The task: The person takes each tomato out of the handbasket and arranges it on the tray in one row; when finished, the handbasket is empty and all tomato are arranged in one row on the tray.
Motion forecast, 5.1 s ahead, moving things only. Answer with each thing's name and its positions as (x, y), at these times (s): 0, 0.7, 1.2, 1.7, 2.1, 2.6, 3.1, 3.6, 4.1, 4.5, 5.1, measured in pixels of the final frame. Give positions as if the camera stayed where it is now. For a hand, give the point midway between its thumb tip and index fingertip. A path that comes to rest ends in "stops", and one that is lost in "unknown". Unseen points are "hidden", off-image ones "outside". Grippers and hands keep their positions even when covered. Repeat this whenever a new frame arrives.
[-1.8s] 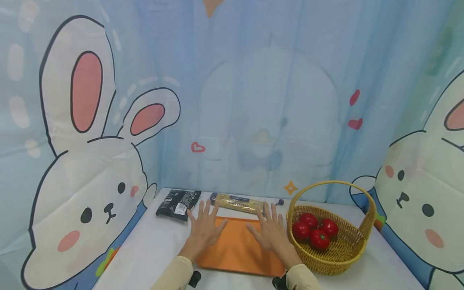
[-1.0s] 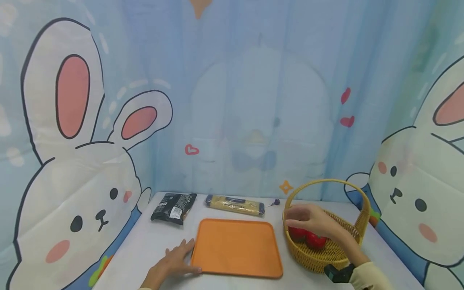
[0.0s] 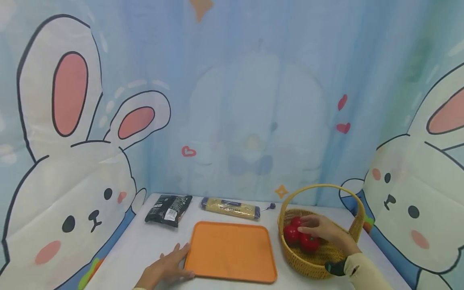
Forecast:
red tomato: (291, 234) (291, 230) (291, 232) (293, 226) (295, 224) (284, 226) (258, 227) (223, 231) (208, 241) (205, 240) (201, 239)
right hand: (310, 221) (300, 225) (301, 227) (301, 219) (302, 217) (291, 221) (263, 220) (232, 225) (218, 237) (216, 236) (213, 234)

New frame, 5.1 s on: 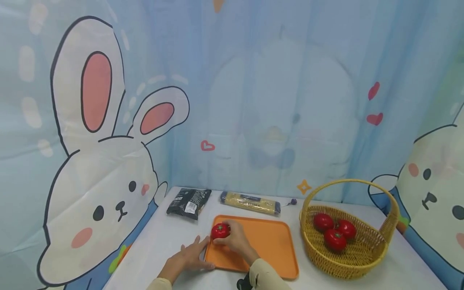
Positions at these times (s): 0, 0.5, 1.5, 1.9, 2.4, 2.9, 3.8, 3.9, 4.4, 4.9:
red tomato: (335, 240) (335, 240) (335, 240) (330, 241) (325, 242) (322, 231) (327, 226) (324, 226) (307, 227) (280, 226)
right hand: (232, 228) (245, 223) (342, 222) (336, 231) (331, 237) (328, 227) (330, 220) (328, 221) (312, 222) (288, 221)

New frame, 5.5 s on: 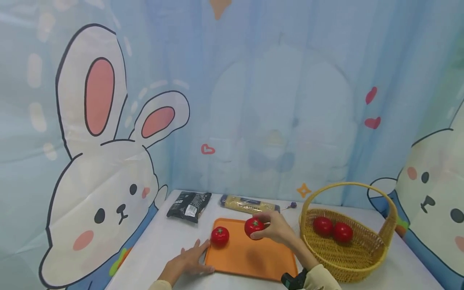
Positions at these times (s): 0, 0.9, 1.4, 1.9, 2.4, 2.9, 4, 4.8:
red tomato: (254, 228) (240, 234) (240, 235) stops
red tomato: (323, 226) (323, 226) (323, 226) (323, 226) (323, 226) (323, 226) (323, 226) (312, 223)
right hand: (264, 223) (250, 228) (251, 229) (252, 230) (253, 227) (279, 226) (330, 212) (319, 219)

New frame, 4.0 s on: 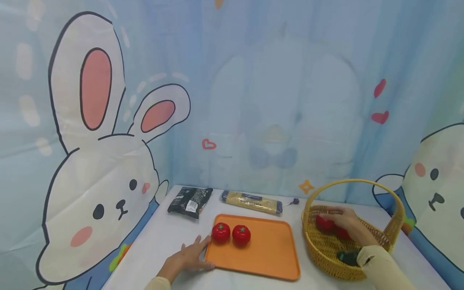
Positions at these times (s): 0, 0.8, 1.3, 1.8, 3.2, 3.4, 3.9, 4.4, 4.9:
red tomato: (325, 223) (315, 221) (314, 224) hidden (322, 227) (321, 228) (304, 232) (281, 236) (267, 238)
right hand: (333, 209) (322, 217) (322, 220) unknown

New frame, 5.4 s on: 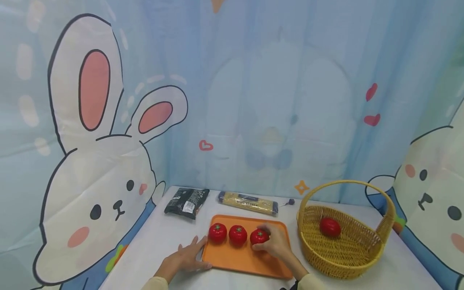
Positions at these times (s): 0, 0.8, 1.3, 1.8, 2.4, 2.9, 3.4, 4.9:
red tomato: (331, 227) (331, 227) (331, 227) (331, 227) (329, 226) (329, 225) (330, 227) (312, 233)
right hand: (267, 234) (267, 231) (281, 229) (328, 217) (333, 213) (333, 218) (338, 220) (320, 226)

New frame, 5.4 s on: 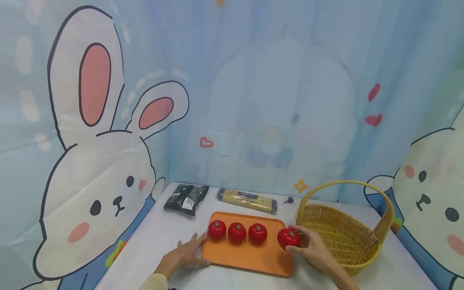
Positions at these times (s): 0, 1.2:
red tomato: (289, 239) (280, 238)

